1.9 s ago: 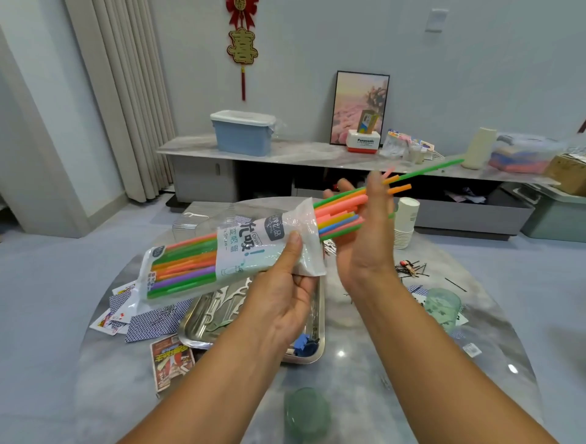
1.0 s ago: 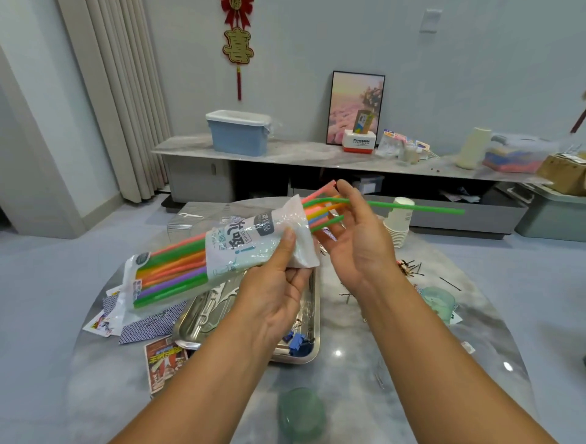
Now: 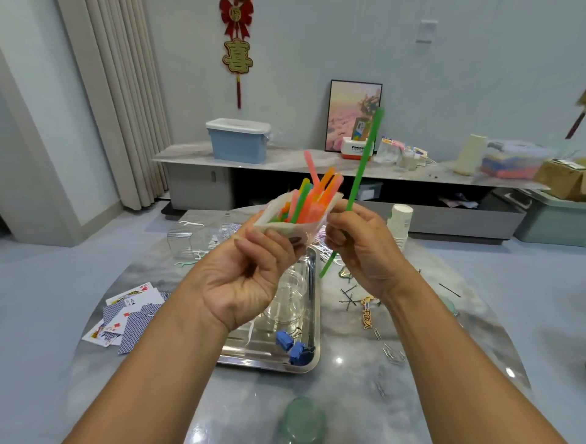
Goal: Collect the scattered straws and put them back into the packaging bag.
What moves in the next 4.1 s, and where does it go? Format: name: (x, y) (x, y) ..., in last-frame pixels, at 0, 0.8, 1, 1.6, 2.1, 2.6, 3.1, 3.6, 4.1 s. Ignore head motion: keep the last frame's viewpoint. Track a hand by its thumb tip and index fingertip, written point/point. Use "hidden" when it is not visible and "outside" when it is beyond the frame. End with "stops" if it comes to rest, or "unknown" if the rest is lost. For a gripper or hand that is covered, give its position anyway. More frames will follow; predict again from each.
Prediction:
plastic bag of colored straws: (234, 245) (239, 240) (215, 248) (195, 386) (208, 365) (193, 375) (197, 396) (196, 380) (224, 376)
green straw: (354, 190) (317, 183) (297, 202) (255, 215) (243, 209) (327, 209) (276, 182) hidden hidden
right hand: (322, 220)/(311, 212) (264, 209)/(271, 224) (241, 230)/(249, 247) (197, 260)/(204, 252) (253, 202)/(255, 230) (293, 226)/(293, 218) (232, 272)/(213, 268) (181, 240)/(189, 230) (247, 279)/(244, 261)

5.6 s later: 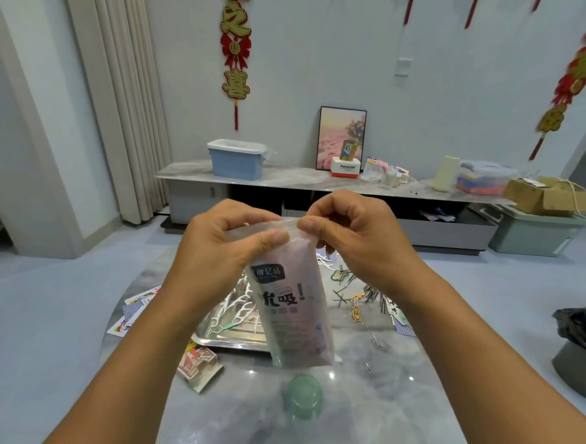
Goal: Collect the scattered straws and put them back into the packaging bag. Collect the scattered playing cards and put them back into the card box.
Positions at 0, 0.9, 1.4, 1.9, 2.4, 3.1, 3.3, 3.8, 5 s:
plastic bag of colored straws: (288, 298) (323, 273) (306, 239) (293, 239) (345, 291) (338, 297) stops
clear plastic jar: (280, 296) (280, 296) (280, 296) (280, 296) (280, 296) (278, 291) (278, 292) (345, 268) (369, 284)
red playing card box: (199, 366) (199, 366) (199, 366) (199, 366) (199, 366) (199, 366) (199, 366) (199, 366) (221, 384)
left hand: (285, 234)/(280, 217) (278, 220)/(261, 235) (327, 303)/(301, 243) (281, 249)/(288, 252) (214, 322)/(224, 307) (230, 351)/(238, 353) (222, 334)/(235, 332) (203, 324)/(222, 305) (201, 424)/(193, 362)
right hand: (300, 225)/(308, 228) (331, 200)/(330, 202) (362, 167)/(357, 169) (310, 285)/(319, 252) (352, 306)/(356, 297) (269, 309)/(284, 275) (267, 309)/(282, 280) (331, 270)/(359, 259) (270, 311)/(269, 308)

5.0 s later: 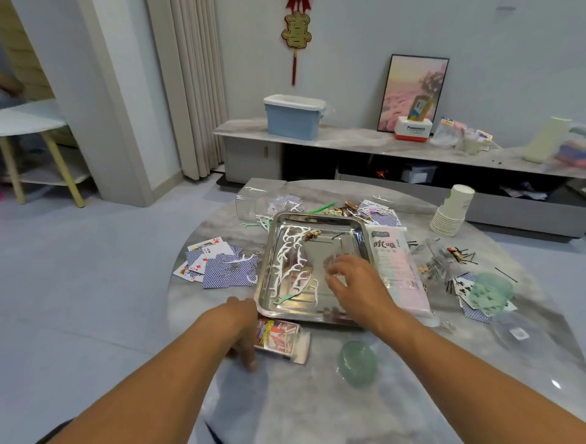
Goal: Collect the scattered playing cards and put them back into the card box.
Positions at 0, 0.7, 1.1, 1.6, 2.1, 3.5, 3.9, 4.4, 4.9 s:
red playing card box: (279, 339) (339, 363) (407, 365) (431, 341) stops
bunch of playing cards: (215, 264) (215, 264) (215, 264) (219, 264) (219, 267) (306, 381) (346, 382) (346, 388) (341, 371)
left hand: (255, 370)/(248, 312) (327, 370)/(331, 365) (349, 315)/(351, 313) (227, 260)/(217, 238) (209, 245)/(207, 236) (294, 362)/(271, 333) (352, 364)/(312, 332) (347, 416)/(317, 338) (346, 397)/(331, 342)
right hand: (326, 274)/(325, 272) (330, 374)/(325, 346) (395, 359)/(394, 360) (303, 288)/(298, 285) (225, 247)/(231, 232) (300, 360)/(295, 338) (355, 357)/(343, 345) (355, 406)/(367, 370) (341, 413)/(359, 347)

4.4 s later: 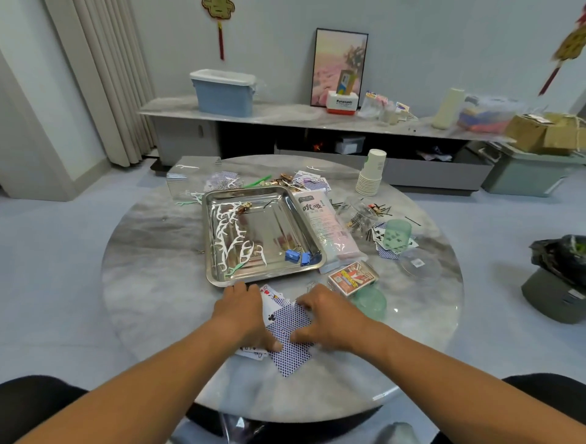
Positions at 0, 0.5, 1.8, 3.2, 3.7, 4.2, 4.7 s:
bunch of playing cards: (284, 328) (279, 315) (358, 256) (307, 299) (305, 296) (306, 300) (310, 279)
left hand: (283, 347)/(256, 292) (282, 333)/(268, 293) (317, 312)/(303, 290) (295, 317)/(300, 293) (298, 315)/(294, 287) (301, 311)/(289, 298) (279, 306)/(270, 302)
right hand: (287, 336)/(299, 309) (277, 345)/(293, 293) (350, 257)/(357, 252) (303, 317)/(313, 284) (302, 306)/(313, 281) (302, 311)/(316, 285) (321, 290)/(328, 270)

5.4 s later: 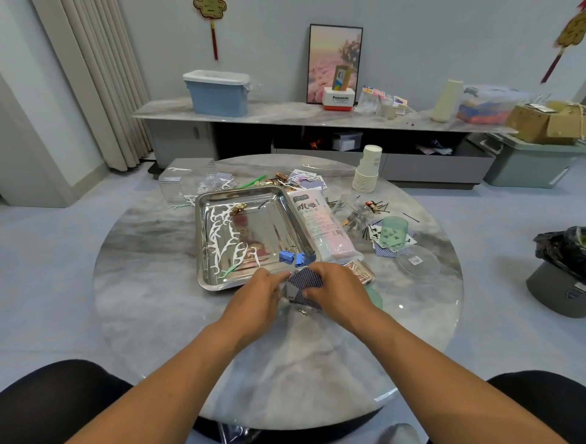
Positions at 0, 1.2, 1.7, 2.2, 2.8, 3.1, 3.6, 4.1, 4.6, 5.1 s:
plastic bag of colored straws: (323, 225) (323, 225) (323, 225) (323, 225) (323, 225) (323, 225) (316, 217) (292, 221) (211, 229) (203, 233)
bunch of playing cards: (301, 285) (318, 264) (308, 275) (301, 288) (296, 294) (285, 284) (269, 271) (224, 210) (197, 184) (253, 218)
steel tray: (254, 236) (206, 251) (175, 254) (166, 255) stops
left hand: (280, 287)/(295, 274) (138, 288)/(140, 296) (100, 287)/(101, 301) (153, 269)/(133, 264) (215, 269)/(198, 275) (267, 260)/(252, 240) (273, 268)/(267, 262) (225, 212)/(227, 207) (195, 183)/(200, 176) (251, 219)/(249, 216)
right hand: (303, 293)/(299, 281) (318, 251)/(322, 240) (309, 264)/(312, 254) (302, 277)/(304, 269) (298, 281)/(300, 271) (287, 272)/(288, 262) (305, 237)/(308, 235) (290, 244)/(313, 216) (211, 231)/(229, 217) (274, 238)/(277, 235)

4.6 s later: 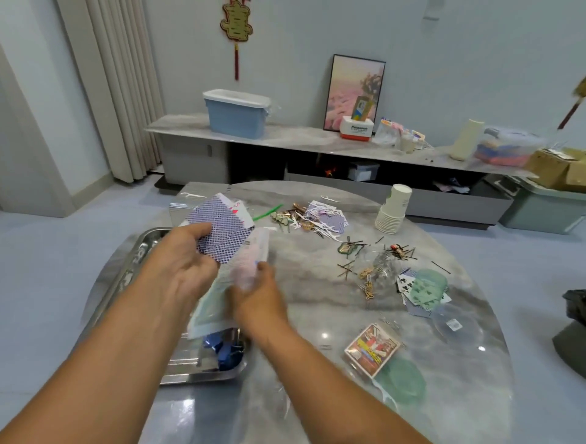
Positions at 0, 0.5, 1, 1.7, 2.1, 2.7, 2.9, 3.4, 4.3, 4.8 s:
clear plastic jar: (380, 271) (380, 271) (380, 271) (366, 262) (314, 287) (321, 285) hidden hidden hidden hidden
red playing card box: (372, 349) (372, 349) (319, 330) (285, 333) stops
bunch of playing cards: (220, 227) (276, 266) (295, 276) (292, 278) (292, 272) (299, 274) (304, 279) (314, 283) stops
translucent green cup: (428, 287) (428, 287) (428, 287) (428, 287) (428, 287) (385, 297) (341, 289) (319, 312) stops
bunch of playing cards with clubs on top: (418, 295) (418, 295) (418, 295) (418, 295) (418, 295) (418, 295) (418, 295) (417, 288) (371, 312) (370, 252)
left hand: (218, 226)/(224, 219) (275, 268)/(272, 262) (294, 277)/(292, 270) (292, 277)/(285, 269) (292, 271)/(287, 265) (298, 275)/(295, 265) (303, 279)/(302, 270) (314, 282)/(312, 274) (313, 280)/(312, 274) (306, 280)/(305, 271)
right hand: (229, 281)/(249, 262) (299, 290)/(301, 285) (310, 337)/(314, 295) (351, 265)/(375, 238) (312, 269)/(320, 247) (375, 285)/(374, 270) (342, 276)/(345, 258) (413, 273)/(418, 262) (350, 295)/(380, 272) (367, 240)/(374, 234)

